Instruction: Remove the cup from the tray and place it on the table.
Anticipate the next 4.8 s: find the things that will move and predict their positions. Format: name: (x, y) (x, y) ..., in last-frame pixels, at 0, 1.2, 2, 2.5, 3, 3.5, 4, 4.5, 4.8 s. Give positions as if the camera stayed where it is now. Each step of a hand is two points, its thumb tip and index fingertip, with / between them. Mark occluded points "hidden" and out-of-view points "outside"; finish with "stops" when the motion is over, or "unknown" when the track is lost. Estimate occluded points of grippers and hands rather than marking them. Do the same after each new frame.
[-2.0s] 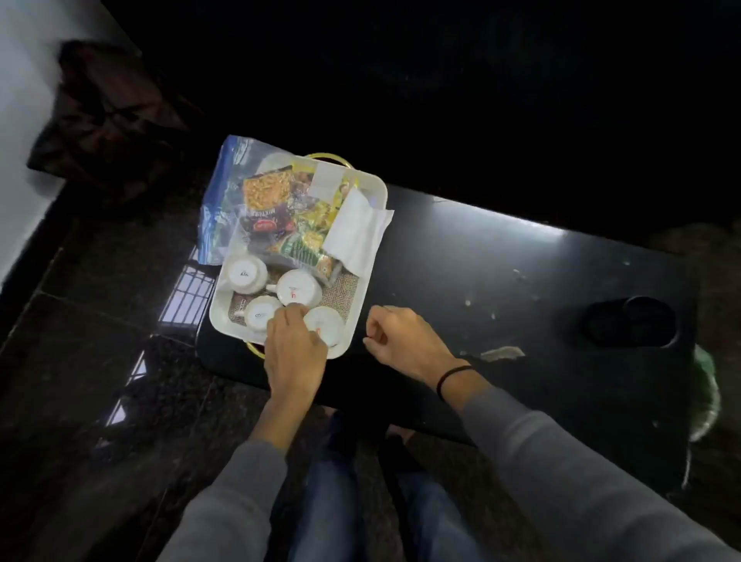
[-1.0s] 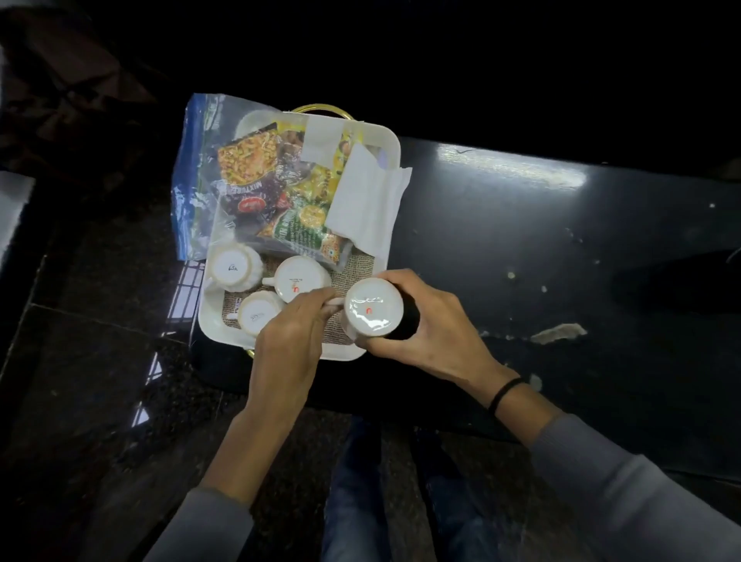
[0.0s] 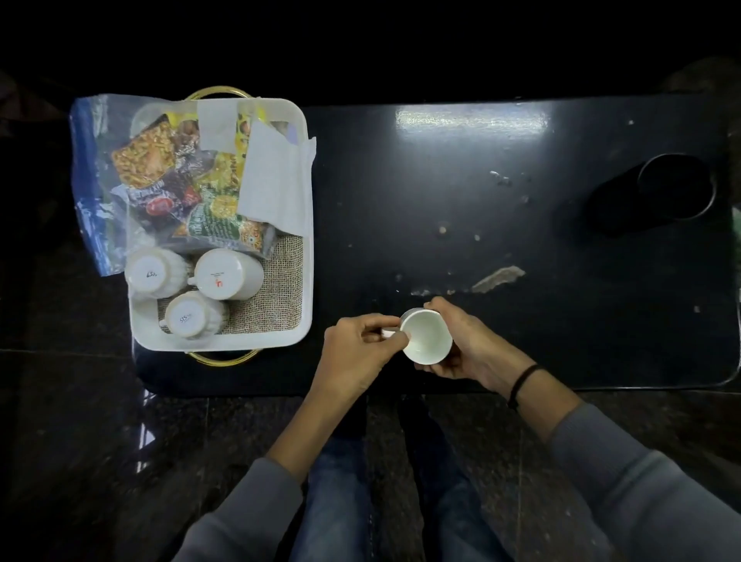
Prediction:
white mug: (227, 275) (226, 270) (255, 262) (425, 216) (549, 294) (510, 337) (512, 335) (490, 333) (490, 333)
left hand: (405, 335)/(405, 322) (255, 287)/(238, 251) (281, 269)/(236, 230) (432, 215)/(410, 195) (489, 284)/(490, 260) (471, 308)/(475, 294) (457, 300)/(464, 286) (392, 267)/(402, 250) (291, 269)/(299, 248)
right hand: (427, 304)/(417, 327) (290, 267)/(296, 264) (278, 263)/(279, 235) (433, 193)/(413, 201) (523, 309)/(551, 272) (498, 363)/(514, 316) (482, 353)/(520, 307) (412, 279)/(436, 254) (299, 274)/(313, 249)

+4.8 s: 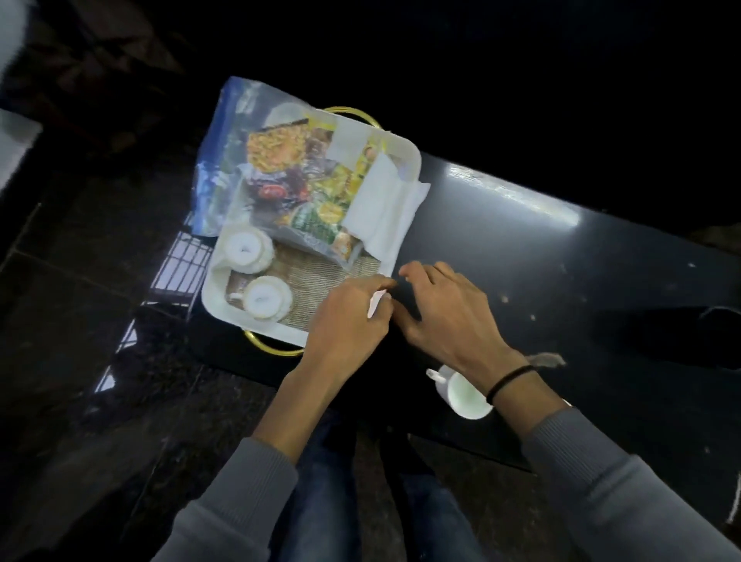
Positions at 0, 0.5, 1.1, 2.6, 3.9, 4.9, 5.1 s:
small patterned teacup: (266, 299) (276, 298) (333, 278) (486, 328) stops
small patterned teacup: (248, 249) (248, 249) (248, 249) (248, 249) (254, 249) (394, 261) (473, 269)
left hand: (385, 294)/(395, 277) (287, 324)/(259, 282) (360, 294)/(336, 269) (455, 327)/(461, 319) (271, 266)/(243, 227) (400, 238)/(401, 241) (476, 245)/(471, 258)
right hand: (391, 301)/(406, 283) (285, 319)/(285, 281) (320, 313)/(327, 250) (509, 305)/(487, 312) (271, 255)/(279, 256) (405, 257)/(407, 248) (483, 269)/(485, 252)

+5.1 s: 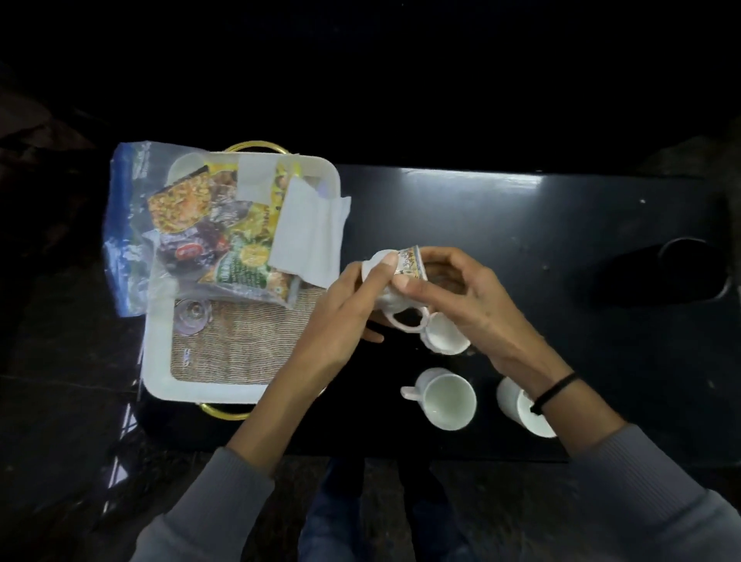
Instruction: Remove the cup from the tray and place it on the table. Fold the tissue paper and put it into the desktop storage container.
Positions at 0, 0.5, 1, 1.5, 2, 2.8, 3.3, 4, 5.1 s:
small patterned teacup: (395, 279) (533, 316) (529, 335) stops
white tissue paper: (309, 232) (309, 232) (309, 232) (309, 232) (309, 232) (314, 221) (346, 223) (572, 299) (688, 287)
left hand: (389, 255)/(397, 265) (461, 300)/(468, 303) (472, 306)/(480, 309) (457, 292)/(462, 293) (301, 246)/(268, 211) (302, 236)/(290, 235) (336, 233)/(340, 207) (596, 263)/(573, 277) (672, 277)/(663, 258)
right hand: (402, 278)/(407, 256) (525, 340)/(528, 286) (528, 366)/(521, 308) (482, 315)/(485, 287) (318, 250)/(315, 226) (318, 253)/(309, 225) (402, 202)/(389, 209) (677, 294)/(633, 288) outside

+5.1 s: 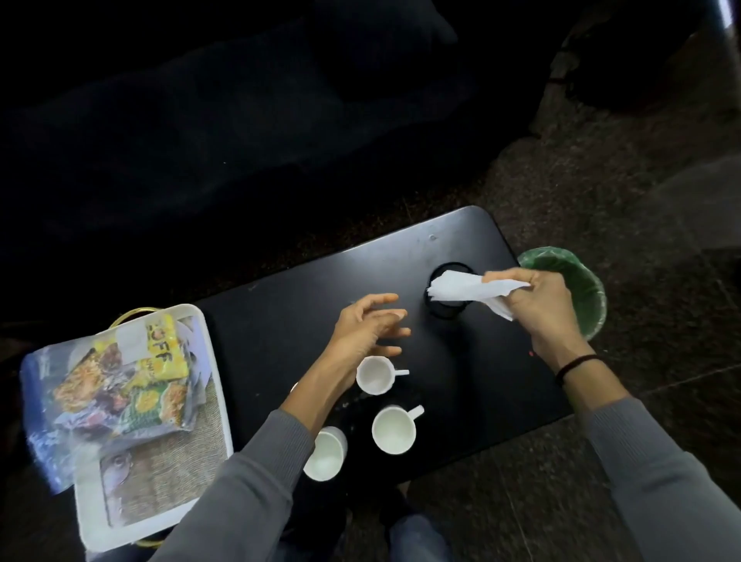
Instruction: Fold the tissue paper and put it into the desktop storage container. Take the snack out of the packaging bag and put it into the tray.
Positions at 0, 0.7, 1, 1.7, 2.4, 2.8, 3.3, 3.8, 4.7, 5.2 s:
white tissue paper: (475, 291) (451, 283) (450, 284) (462, 275) stops
clear zip bag with blue seal: (106, 394) (106, 394) (106, 394) (106, 394) (106, 394) (134, 379) (117, 389) (79, 389) (89, 449) (56, 440)
brown mixture snack packet: (81, 394) (81, 394) (81, 394) (81, 394) (81, 394) (81, 394) (81, 394) (46, 390) (54, 456) outside
yellow soya chunks packet: (142, 353) (142, 353) (142, 353) (142, 353) (142, 353) (142, 353) (142, 353) (117, 369) hidden hidden
left hand: (401, 313)/(399, 299) (405, 300)/(402, 289) (419, 302)/(413, 290) (345, 342)/(344, 332) (68, 453)/(60, 442) (37, 449)/(10, 454) (42, 456)/(19, 433) (12, 469)/(14, 433) outside outside
right hand: (496, 289)/(485, 278) (470, 277)/(467, 275) (466, 276)/(468, 270) (353, 334)/(357, 318) (89, 443)/(92, 431) (51, 447)/(43, 446) (53, 446)/(56, 441) outside/(2, 438) outside outside

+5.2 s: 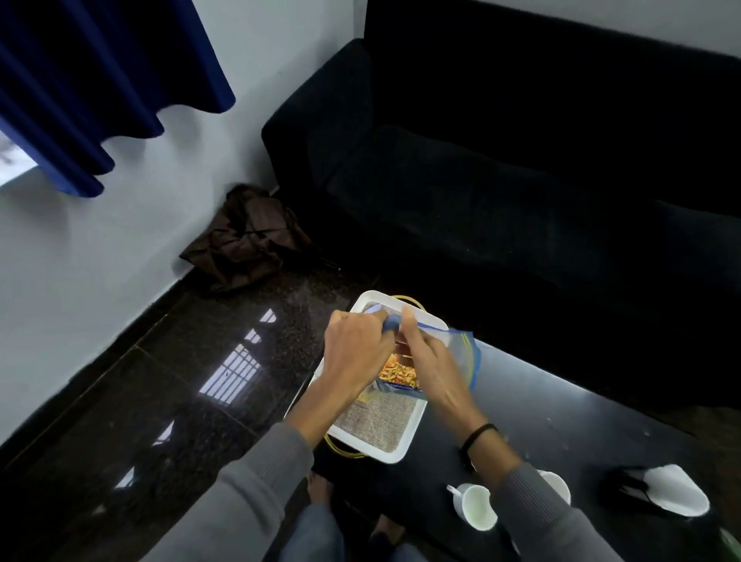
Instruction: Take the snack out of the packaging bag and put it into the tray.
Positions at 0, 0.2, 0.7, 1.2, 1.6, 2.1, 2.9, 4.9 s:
clear zip bag with blue seal: (417, 362) (422, 366) (410, 350) (408, 360) (408, 371) (386, 386) (369, 408) (393, 395)
brown mixture snack packet: (398, 366) (404, 371) (414, 366) (422, 363) (413, 362) (400, 366) (417, 323) (399, 323)
green snack packet: hidden hidden (371, 328) (360, 327) (357, 325) (340, 343) (339, 354) (370, 354)
yellow soya chunks packet: hidden hidden (371, 395) (379, 388) (377, 395) (346, 406) (333, 420) (359, 422)
left hand: (385, 314)/(383, 321) (403, 339)/(400, 344) (354, 317)/(382, 350) (351, 351)/(352, 351) (342, 348)/(348, 347) (331, 344)/(334, 360) (326, 361)/(325, 367) (328, 367)/(339, 370)
right hand: (403, 311)/(378, 337) (405, 321)/(384, 331) (443, 304)/(432, 317) (474, 323)/(457, 342) (455, 377)/(449, 401) (431, 383)/(424, 383) (414, 334)/(422, 309) (414, 385)/(404, 387)

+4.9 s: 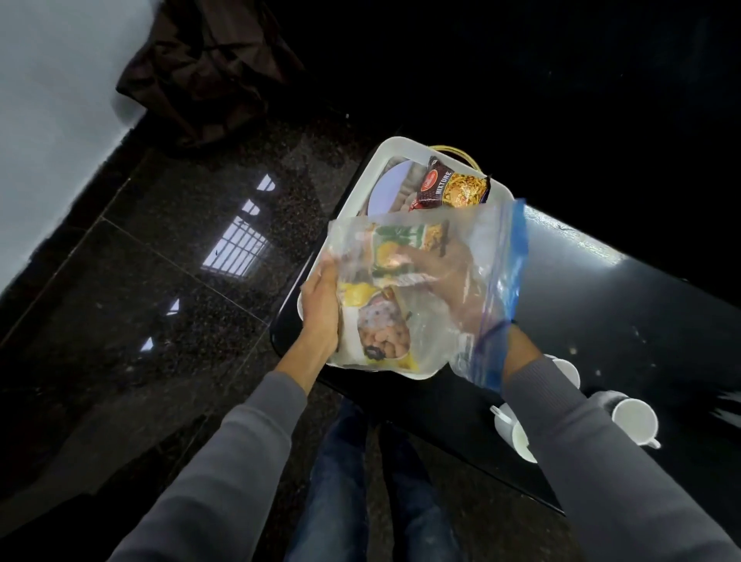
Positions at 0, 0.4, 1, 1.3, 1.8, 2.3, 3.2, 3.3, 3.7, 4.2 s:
clear zip bag with blue seal: (423, 292) (370, 296) (367, 329) (367, 329) (374, 308) (409, 304) (366, 262) (353, 275) (329, 274) (331, 279)
green snack packet: (408, 248) (504, 244) (446, 237) (416, 237) stops
yellow soya chunks packet: (377, 326) (318, 330) (304, 350) (309, 349) (328, 335) (364, 332) (454, 267) (461, 265) (438, 301) (399, 312)
left hand: (332, 258)/(349, 262) (288, 263)/(303, 269) (283, 266)/(305, 283) (286, 269)/(306, 283) (287, 266)/(312, 279) (311, 250)/(334, 267) (327, 263)/(330, 264) (320, 264)/(324, 266) (303, 254)/(318, 259) (304, 256)/(322, 260)
right hand: (463, 288)/(452, 294) (501, 237)/(507, 235) (451, 241)/(454, 233) (448, 262)/(441, 258) (448, 280)/(444, 275) (441, 328)/(429, 330) (457, 259)/(455, 253) (465, 260)/(465, 252) (450, 286)/(447, 283) (429, 307)/(443, 298)

